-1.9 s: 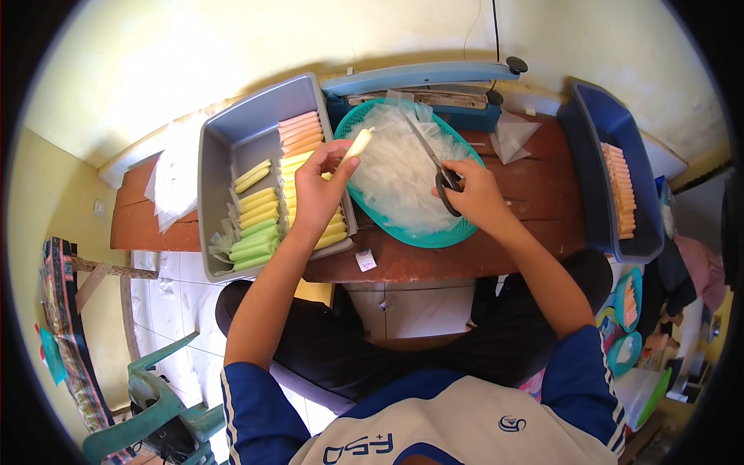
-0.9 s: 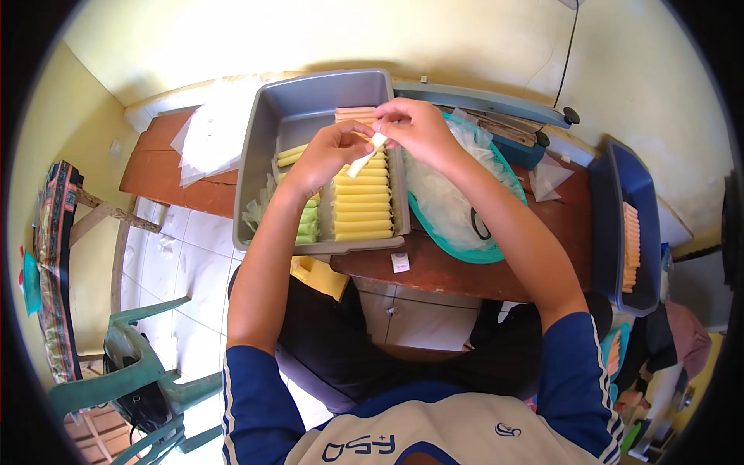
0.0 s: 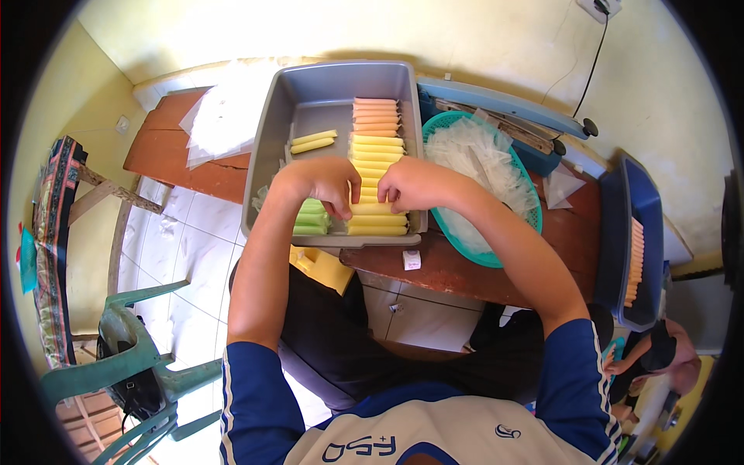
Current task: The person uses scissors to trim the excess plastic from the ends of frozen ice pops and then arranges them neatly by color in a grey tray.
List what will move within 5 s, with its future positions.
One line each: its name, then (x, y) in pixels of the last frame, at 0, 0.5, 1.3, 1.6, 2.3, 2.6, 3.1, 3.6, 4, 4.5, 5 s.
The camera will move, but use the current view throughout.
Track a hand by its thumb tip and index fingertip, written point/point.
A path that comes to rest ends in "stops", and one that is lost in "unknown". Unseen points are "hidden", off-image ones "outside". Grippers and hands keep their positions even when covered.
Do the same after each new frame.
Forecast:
yellow ice pop: (370, 208) (373, 219) (372, 220) (373, 220) (373, 224) (371, 225) (370, 229) (371, 230) (380, 232) stops
left hand: (347, 216)/(351, 202) (350, 230)/(353, 222) (352, 225)/(349, 217) (350, 225)/(348, 217) (337, 214)/(328, 205) (350, 225)/(340, 222) (345, 229)/(342, 228) (345, 230)/(338, 228) (341, 228)/(335, 224) (298, 197)/(298, 188) (299, 163)/(298, 148)
right hand: (398, 210)/(384, 202) (400, 229)/(389, 221) (403, 221)/(393, 220) (402, 223)/(391, 222) (395, 222)/(385, 217) (397, 228)/(390, 220) (402, 220)/(390, 223) (399, 226)/(391, 222) (391, 224)/(388, 218) (350, 195)/(350, 193) (330, 138)/(328, 141)

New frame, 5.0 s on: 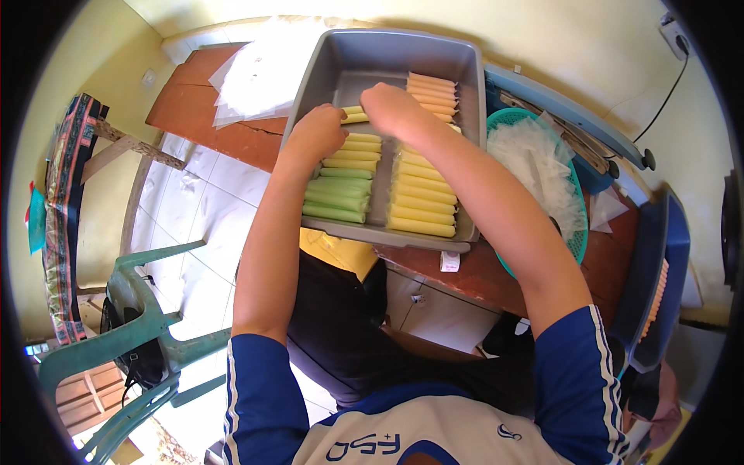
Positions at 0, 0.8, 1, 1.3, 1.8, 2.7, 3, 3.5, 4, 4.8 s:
black-handled scissors: (544, 208) (544, 208) (544, 208) (543, 205) (542, 202) (576, 222) (582, 232) (553, 237) (552, 234) (546, 232)
yellow ice pop: (352, 112) (344, 113) (347, 111) (392, 91) (485, 155) (514, 164) (502, 155) (509, 168) (523, 184) (522, 187)
left hand: (340, 136)/(340, 119) (347, 137)/(347, 126) (352, 121)/(343, 111) (399, 88)/(394, 85) (488, 154)/(498, 120) (510, 179)/(511, 149) (495, 161)/(498, 137) (499, 174)/(505, 151) (510, 190)/(521, 169) (510, 191)/(522, 172)
right hand: (378, 113)/(375, 116) (359, 120)/(359, 118) (359, 116)/(360, 113) (409, 97)/(406, 89) (540, 220)/(545, 208) (572, 242)/(578, 218) (587, 264)/(569, 233) (563, 264)/(537, 248) (559, 256)/(540, 245) (552, 255)/(538, 240)

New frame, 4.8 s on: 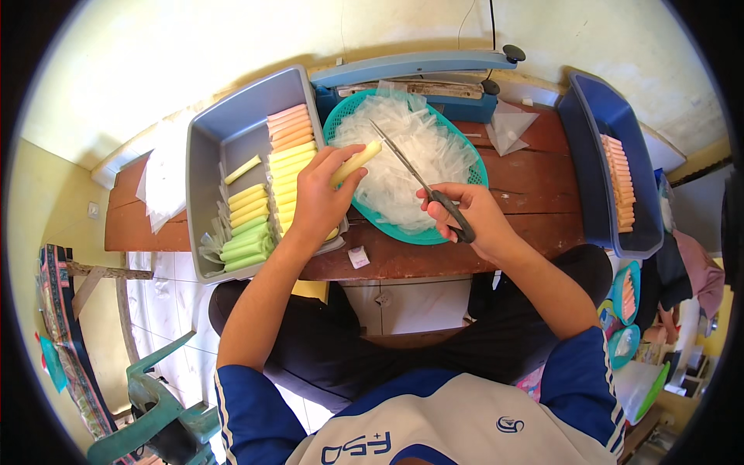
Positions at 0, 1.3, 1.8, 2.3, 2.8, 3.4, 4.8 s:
black-handled scissors: (424, 186) (431, 169) stops
yellow ice pop: (355, 164) (342, 155) (307, 170) (283, 175) (286, 189) (296, 215) (301, 224)
left hand: (363, 171)/(362, 149) (349, 167)/(343, 146) (314, 174)/(304, 145) (294, 175)/(289, 152) (281, 214)/(281, 202) (282, 235)/(285, 223) (284, 238)/(286, 232)
right hand: (426, 205)/(418, 198) (445, 191)/(443, 177) (350, 183)/(348, 159) (297, 167)/(301, 147) (299, 176)/(304, 169) (324, 218)/(317, 211) (328, 220)/(322, 221)

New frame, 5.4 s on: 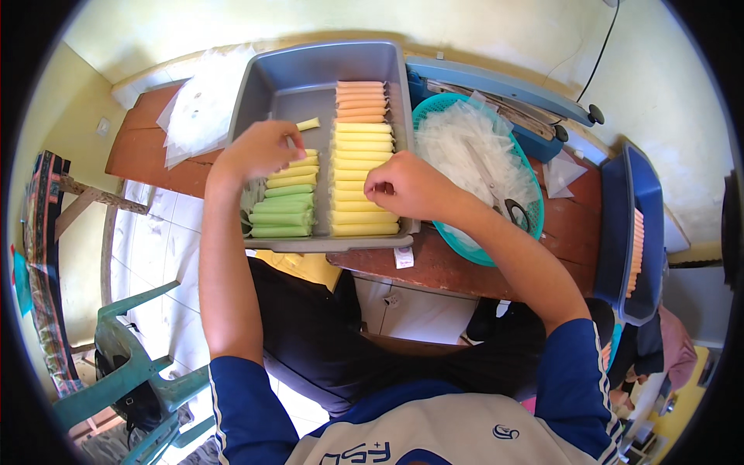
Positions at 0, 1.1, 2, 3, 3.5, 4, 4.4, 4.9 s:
black-handled scissors: (495, 192) (495, 192) (495, 192) (512, 188) (521, 215) (511, 215) stops
yellow ice pop: (301, 126) (293, 131) (444, 149) (457, 164) (451, 150) (461, 156) (466, 162) (467, 164)
left hand: (300, 156)/(294, 154) (296, 148)/(286, 142) (434, 142)/(434, 144) (447, 171)/(442, 152) (439, 158)/(440, 139) (439, 160)/(448, 143) (442, 164)/(451, 148) (443, 166)/(453, 150)
right hand: (373, 195)/(372, 194) (315, 125)/(315, 127) (481, 186)/(482, 170) (516, 216)/(519, 187) (535, 245)/(504, 224) (514, 244)/(496, 228) stops

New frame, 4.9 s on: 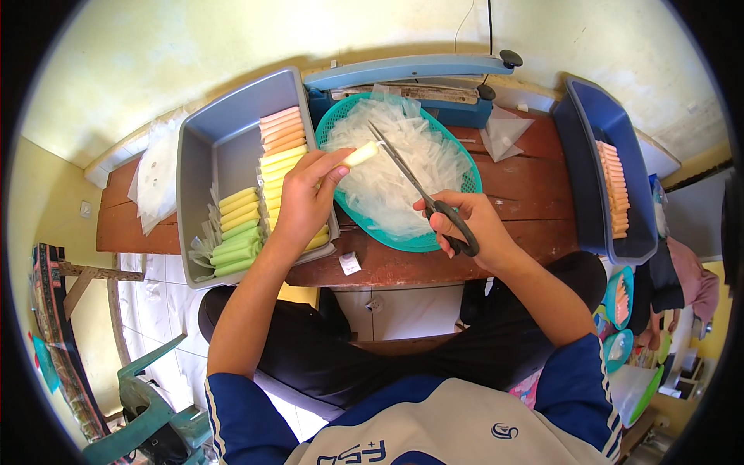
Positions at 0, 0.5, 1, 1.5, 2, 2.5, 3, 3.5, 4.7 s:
black-handled scissors: (423, 194) (423, 194) (424, 194) (436, 188) (427, 173) stops
yellow ice pop: (350, 162) (352, 163) (352, 164) (350, 163) (344, 164) (341, 158) (345, 161) (313, 167) (288, 168)
left hand: (347, 169)/(351, 151) (349, 171)/(352, 153) (350, 173)/(353, 154) (345, 172)/(350, 154) (343, 170)/(348, 152) (341, 167)/(345, 149) (339, 169)/(343, 149) (303, 174)/(303, 163) (269, 187)/(277, 183)

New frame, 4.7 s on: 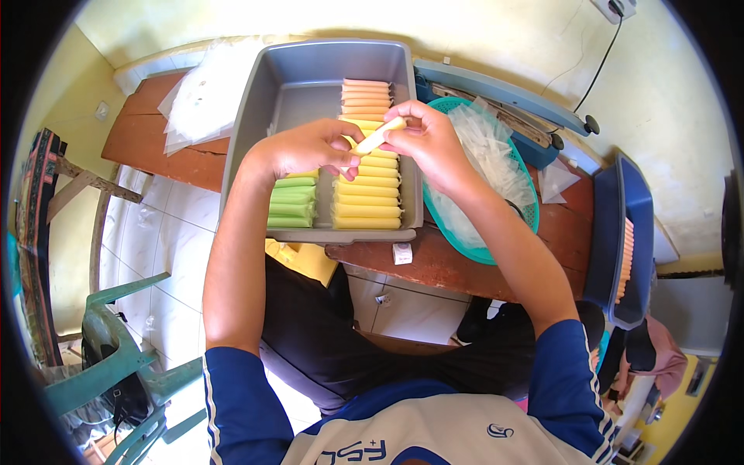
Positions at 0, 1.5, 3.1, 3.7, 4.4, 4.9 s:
yellow ice pop: (374, 139) (361, 191) (363, 192) (363, 192) hidden hidden
yellow ice pop: (295, 147) (295, 147) (295, 147) (295, 147) (439, 143) (438, 174)
left hand: (361, 151)/(363, 150) (341, 198)/(339, 192) (292, 142)/(291, 137) (278, 149)/(289, 144) (427, 138)/(426, 132) (452, 176)/(457, 152)
right hand: (384, 133)/(381, 120) (393, 197)/(385, 196) (326, 148)/(323, 147) (309, 140)/(306, 142) (450, 159)/(449, 144) (493, 220)/(496, 198)

